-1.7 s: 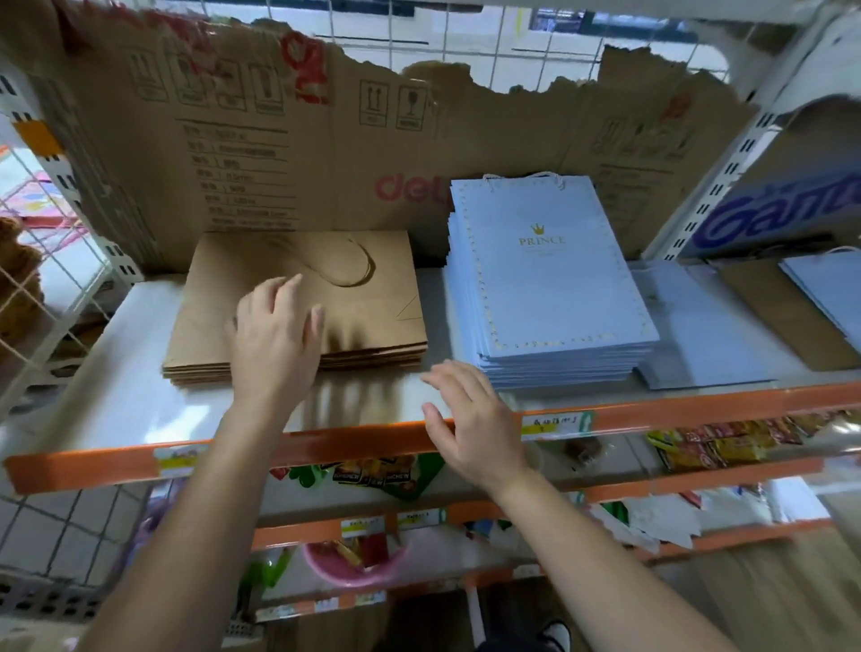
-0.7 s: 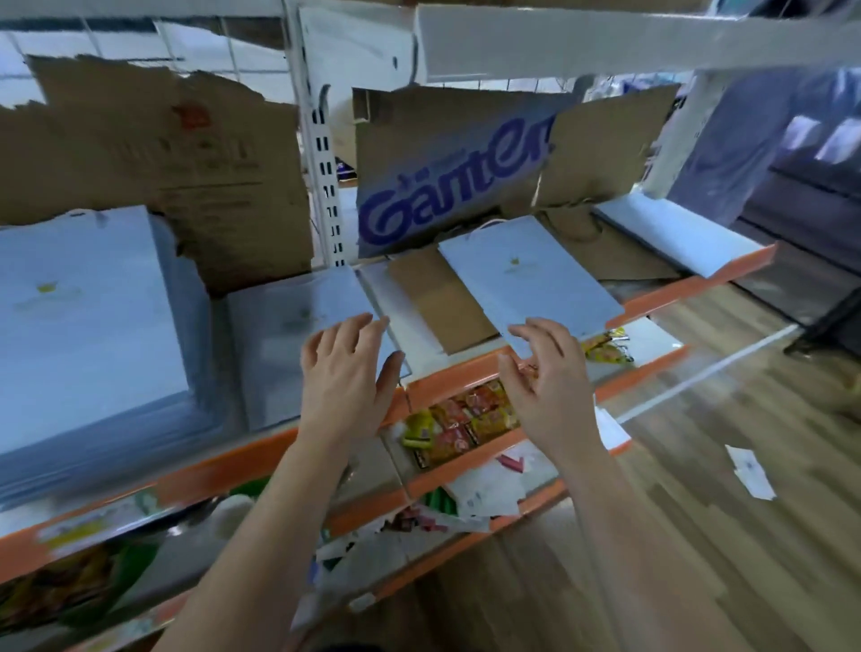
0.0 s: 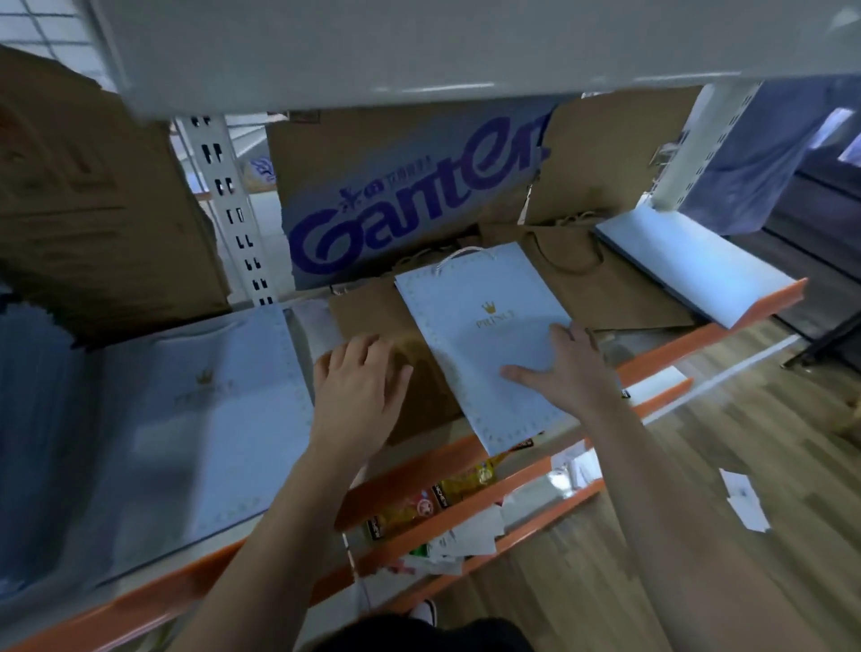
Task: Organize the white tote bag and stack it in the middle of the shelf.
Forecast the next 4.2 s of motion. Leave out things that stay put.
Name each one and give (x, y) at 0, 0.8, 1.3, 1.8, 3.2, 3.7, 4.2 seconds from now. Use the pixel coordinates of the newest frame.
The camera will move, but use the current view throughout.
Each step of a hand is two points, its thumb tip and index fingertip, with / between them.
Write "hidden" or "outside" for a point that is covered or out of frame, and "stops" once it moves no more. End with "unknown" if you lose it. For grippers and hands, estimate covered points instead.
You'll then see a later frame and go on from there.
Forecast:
pale blue PRINCE gift bag: (495, 339) (518, 339) (560, 334) (543, 345) (279, 385) (279, 384) (230, 405)
kraft paper bag: (404, 352) (404, 352) (443, 331) (440, 331) outside outside outside
left hand: (404, 365)/(386, 355) (420, 358)/(400, 343) (448, 373)/(378, 366) (423, 370)/(386, 364) outside outside outside
right hand: (499, 367)/(549, 335) (560, 327)/(578, 322) (617, 317)/(626, 320) (606, 321)/(616, 322) (328, 378)/(352, 367) (337, 377)/(356, 366) (285, 387)/(311, 346)

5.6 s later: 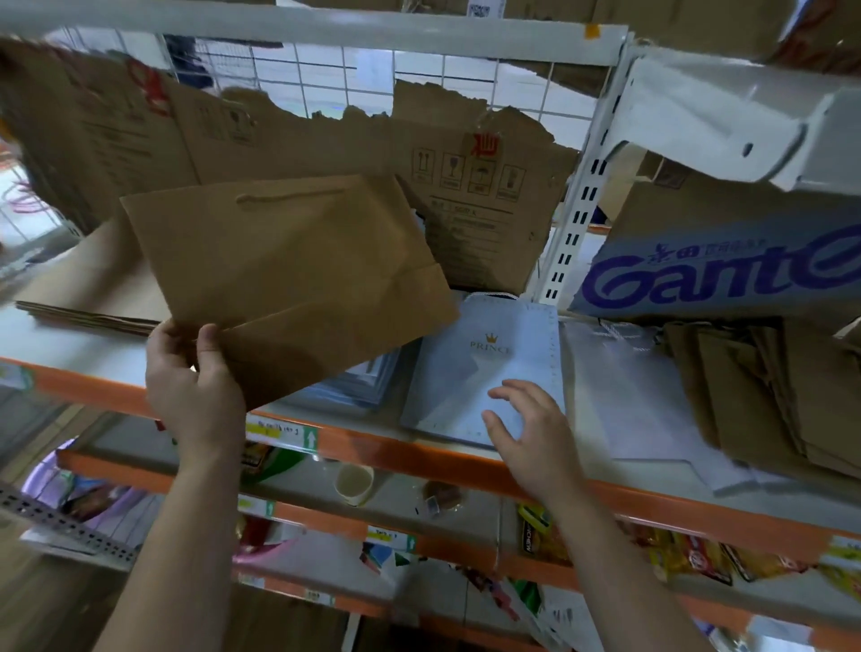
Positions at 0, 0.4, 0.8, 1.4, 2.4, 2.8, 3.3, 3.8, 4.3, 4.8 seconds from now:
kraft paper bag: (293, 280) (189, 227) (74, 208) (134, 274) (158, 276) (136, 274) stops
left hand: (204, 326)/(192, 314) (63, 275)/(60, 259) outside (53, 284)/(29, 265) (59, 316)/(38, 288) (74, 315)/(72, 275) (212, 320)/(234, 297) (520, 425)/(520, 395) (717, 432)/(711, 404) outside/(852, 394)
right hand: (487, 410)/(488, 392) (335, 367)/(338, 352) (156, 393)/(169, 381) (143, 385)/(163, 386) (148, 386)/(168, 385) (141, 383)/(162, 380) (284, 400)/(290, 385) (646, 524)/(648, 496) (856, 529)/(847, 510) outside

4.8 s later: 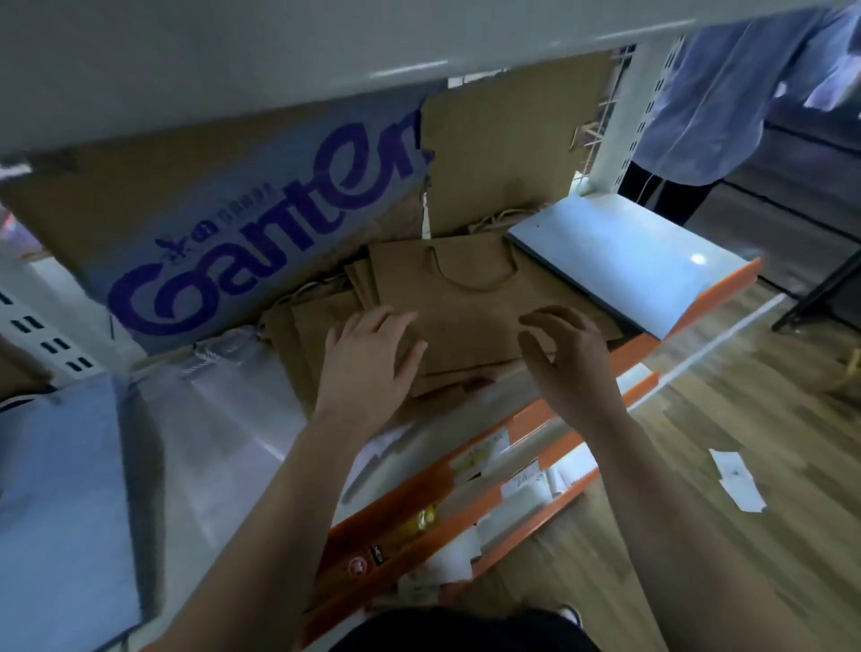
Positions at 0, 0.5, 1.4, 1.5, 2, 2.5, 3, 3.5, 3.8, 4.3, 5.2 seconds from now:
pale blue PRINCE gift bag: (619, 259) (606, 260) (604, 247) (589, 259) (557, 278) (552, 273) (447, 357) (237, 493) (110, 468) (31, 465) (45, 533)
kraft paper bag: (478, 298) (478, 298) (475, 303) (467, 305) (452, 315) (452, 319) (299, 424) outside outside outside outside
left hand: (418, 339)/(409, 312) (540, 297)/(515, 287) (482, 310)/(442, 304) (461, 322)/(402, 321) (466, 345)/(402, 343) (476, 358)/(445, 359) (223, 578)/(183, 554) outside outside unknown
right hand: (525, 335)/(520, 326) (617, 282)/(653, 282) (647, 239)/(657, 258) (636, 244)/(644, 259) (605, 268)/(611, 275) (603, 264)/(609, 269) (511, 343)/(515, 346) (329, 456)/(347, 439) (220, 437)/(237, 423) (128, 446)/(161, 436) (128, 508)/(175, 495)

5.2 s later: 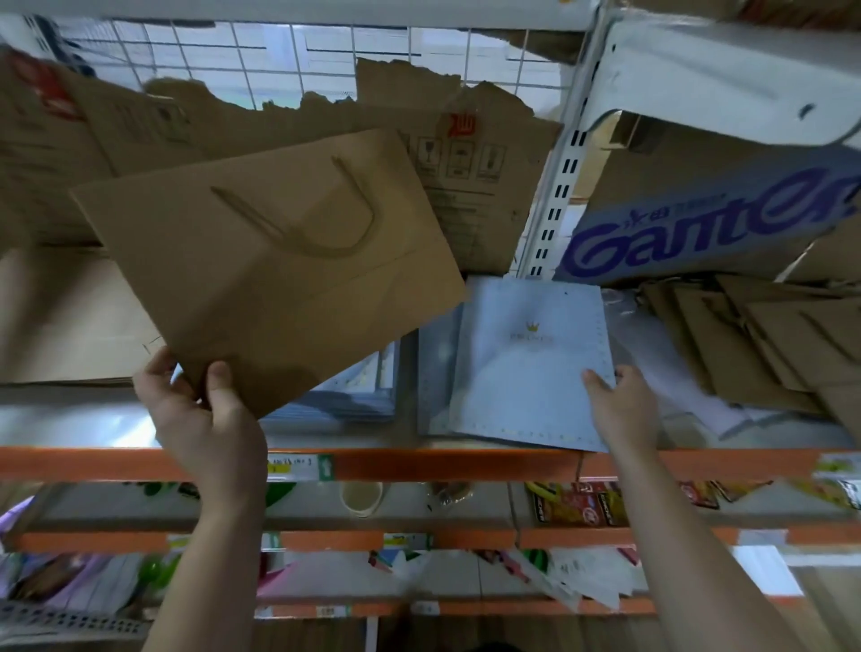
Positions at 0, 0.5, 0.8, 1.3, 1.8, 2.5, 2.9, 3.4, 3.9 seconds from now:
pale blue PRINCE gift bag: (530, 359) (495, 354) (496, 345) (542, 339) (487, 353) (479, 357) (492, 357) stops
kraft paper bag: (276, 265) (272, 266) (275, 271) (269, 272) (238, 270) (254, 287) (257, 298) (170, 264) outside
left hand: (216, 368)/(184, 344) (212, 371)/(177, 351) (215, 375)/(179, 356) (212, 380)/(173, 362) (198, 389)/(150, 373) (206, 395)/(168, 384) (208, 399)/(168, 384) (109, 369)/(70, 348) outside
right hand: (588, 367)/(599, 376) (538, 371)/(552, 342) (559, 349)/(559, 322) (611, 358)/(617, 328) (553, 357)/(552, 334) (533, 361)/(553, 336) (549, 362)/(556, 344) (377, 433)/(378, 440) (149, 463)/(161, 444)

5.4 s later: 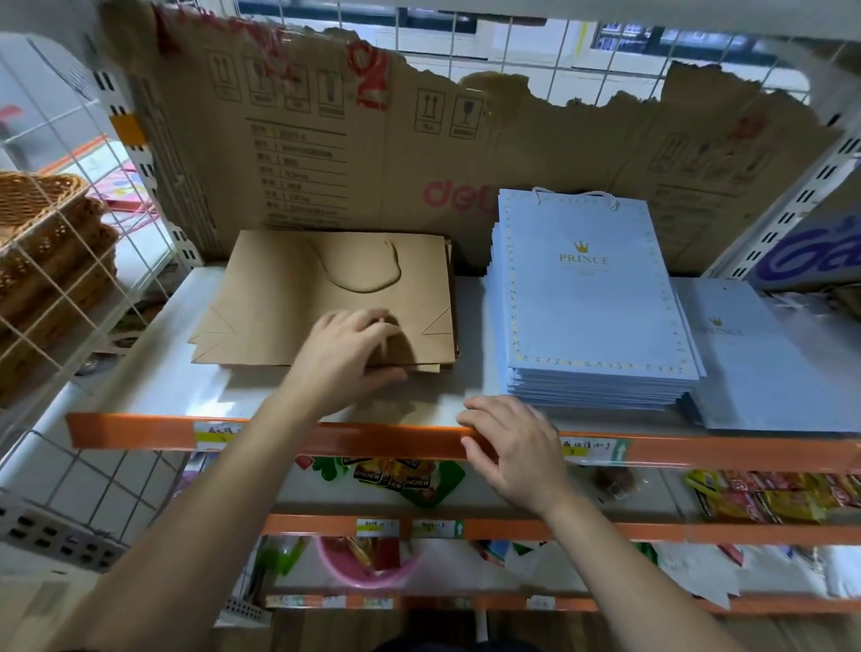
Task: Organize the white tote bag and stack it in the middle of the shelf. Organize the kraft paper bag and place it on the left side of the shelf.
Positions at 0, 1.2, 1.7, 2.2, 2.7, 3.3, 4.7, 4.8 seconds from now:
kraft paper bag: (334, 297) (338, 285) (352, 290) stops
left hand: (403, 375)/(396, 331) (330, 327)/(311, 307) (612, 336)/(599, 307) outside outside outside outside outside
right hand: (465, 438)/(459, 420) (468, 437)/(463, 418) (711, 427)/(694, 410) outside outside outside outside outside

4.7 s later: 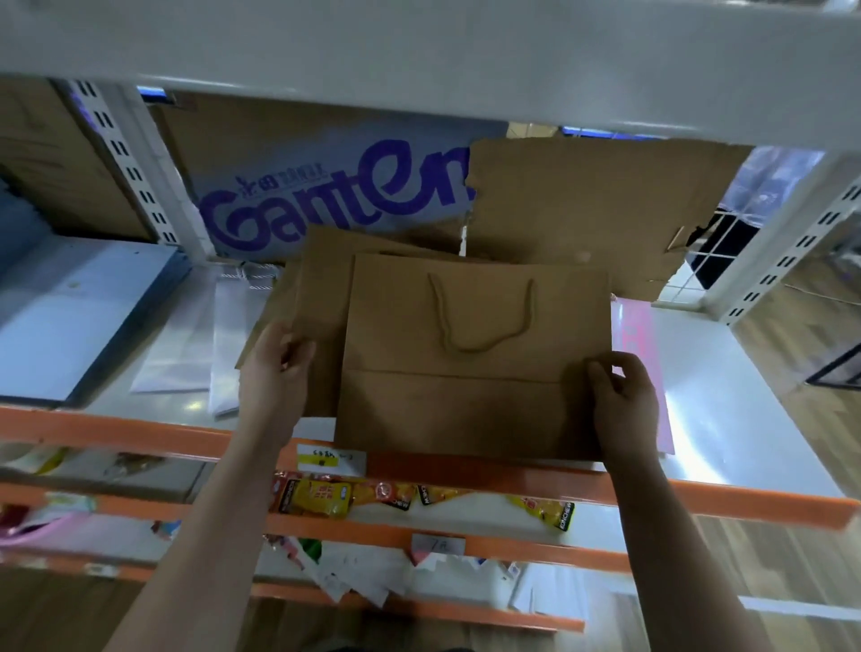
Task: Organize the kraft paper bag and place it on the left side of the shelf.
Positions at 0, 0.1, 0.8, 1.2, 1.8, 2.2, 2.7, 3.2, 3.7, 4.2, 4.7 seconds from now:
kraft paper bag: (474, 356) (454, 350) (49, 383) outside outside outside outside outside outside outside outside
kraft paper bag: (336, 316) (303, 311) outside outside outside outside outside outside outside outside outside
left hand: (308, 343)/(309, 333) (266, 343)/(267, 328) outside outside outside outside outside outside outside outside outside
right hand: (592, 365)/(593, 360) (570, 361)/(572, 358) (136, 384)/(141, 374) outside outside outside outside outside outside outside outside

